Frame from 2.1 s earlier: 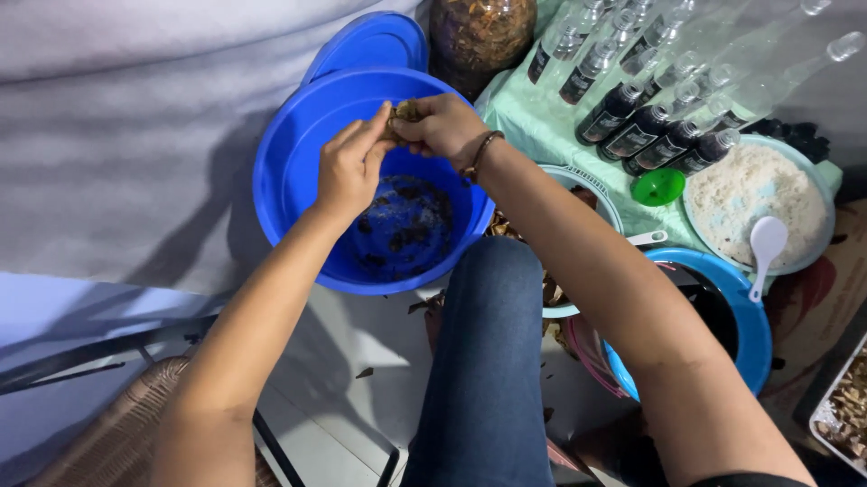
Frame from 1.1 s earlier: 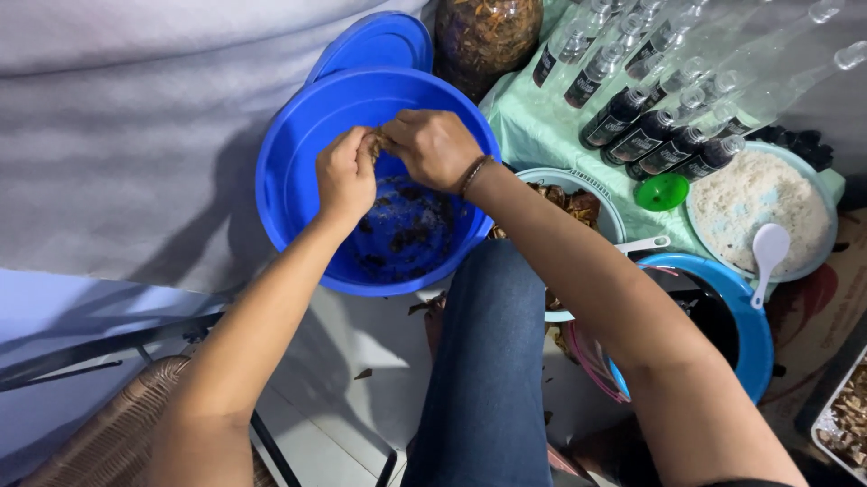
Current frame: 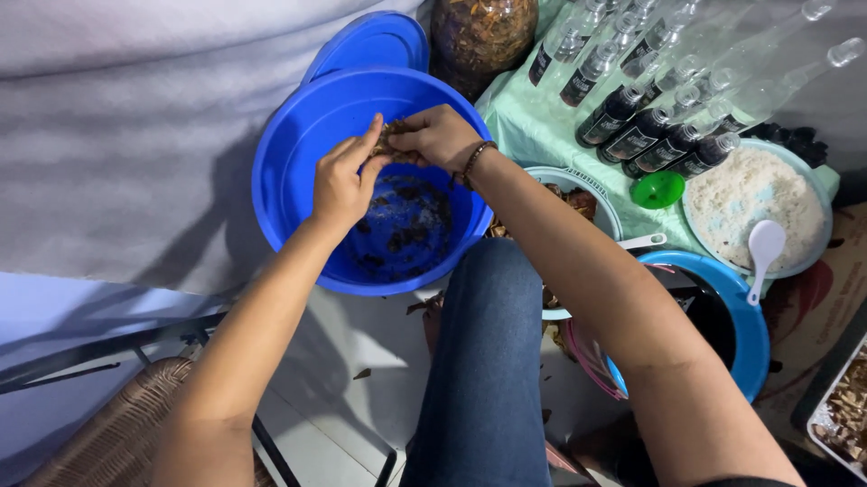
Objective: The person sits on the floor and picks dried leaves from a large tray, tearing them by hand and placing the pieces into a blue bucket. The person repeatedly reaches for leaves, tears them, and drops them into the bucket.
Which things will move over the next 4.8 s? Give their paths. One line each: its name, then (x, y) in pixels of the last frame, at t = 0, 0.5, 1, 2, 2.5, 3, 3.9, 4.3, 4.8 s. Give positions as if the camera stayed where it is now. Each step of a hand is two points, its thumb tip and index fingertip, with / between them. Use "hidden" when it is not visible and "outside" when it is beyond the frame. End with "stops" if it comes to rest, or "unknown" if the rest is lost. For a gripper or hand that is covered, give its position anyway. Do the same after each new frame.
dried brown leaf: (387, 137) (380, 139) (381, 134) (375, 143) (363, 160) (370, 163) (392, 153) (393, 163) (368, 153)
left hand: (385, 153)/(377, 112) (372, 149)/(376, 139) (368, 133)/(377, 124) (375, 155)/(371, 126) (370, 157)/(378, 158) (381, 160)/(376, 169) (375, 162)/(383, 135) (379, 170)/(390, 142) (375, 158)/(373, 143)
right hand: (389, 139)/(392, 143) (381, 148)/(384, 117) (389, 122)/(391, 148) (386, 145)/(383, 174) (382, 154)/(361, 141) (389, 158)/(375, 146) (389, 164)/(390, 158) (383, 168)/(394, 159) (392, 159)/(371, 138)

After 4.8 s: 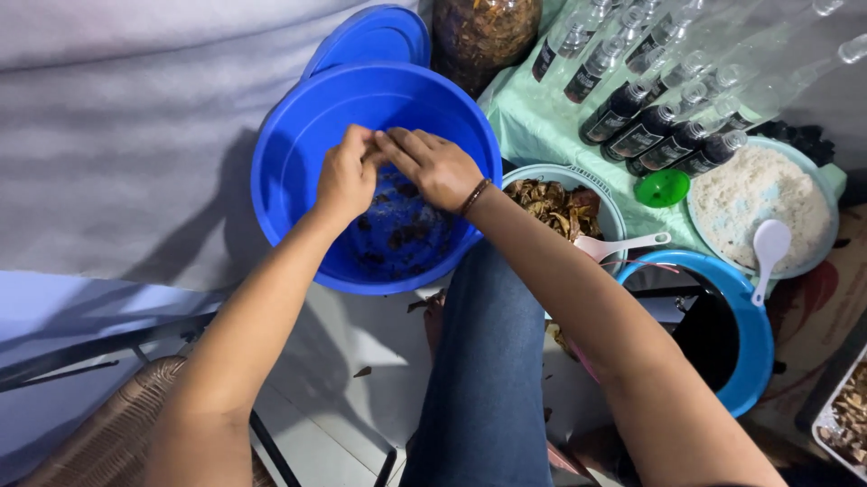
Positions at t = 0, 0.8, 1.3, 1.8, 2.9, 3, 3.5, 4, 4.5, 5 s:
dried brown leaf: (373, 149) (390, 161) (373, 150) (391, 143) (379, 156) (381, 154) (388, 160) (382, 158) (391, 169) hidden
left hand: (380, 154)/(378, 138) (387, 172)/(385, 144) (381, 146)/(381, 147) (386, 152)/(383, 138) (374, 154)/(376, 150) (378, 152)/(385, 138) (375, 162)/(383, 141) (365, 160)/(373, 167) (377, 174)/(384, 163) (391, 180)/(390, 160)
right hand: (397, 155)/(377, 133) (394, 167)/(392, 170) (392, 146)/(374, 126) (392, 151)/(384, 147) (382, 153)/(383, 162) (383, 160)/(391, 176) (393, 158)/(395, 140) (387, 156)/(388, 153) (407, 183)/(401, 154) (483, 170)/(480, 159)

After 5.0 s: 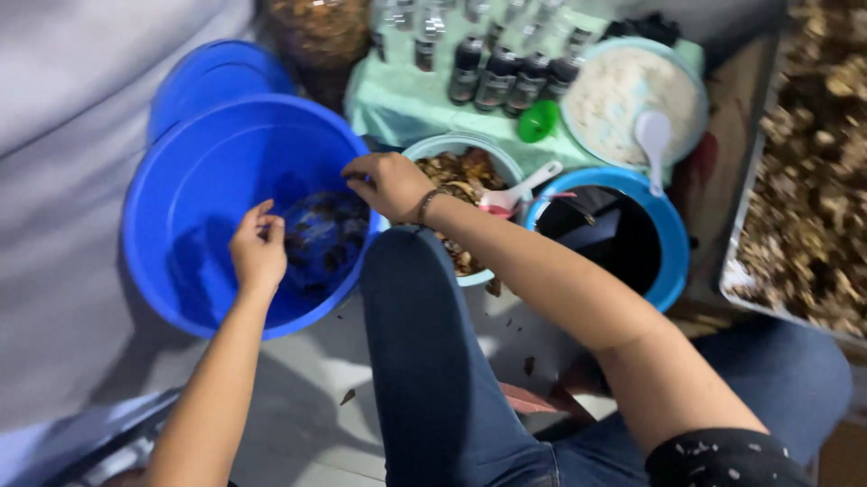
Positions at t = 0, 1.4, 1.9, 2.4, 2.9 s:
dried brown leaf: hidden hidden hidden (772, 161) (755, 169)
left hand: (282, 224)/(273, 205) (681, 197)/(695, 180) (702, 193)/(714, 176) (721, 182)/(727, 168) (731, 170)/(727, 162)
right hand: (352, 184)/(347, 174) (750, 180)/(771, 163) (733, 173)/(750, 154) (777, 172)/(789, 155) (764, 180)/(776, 155)

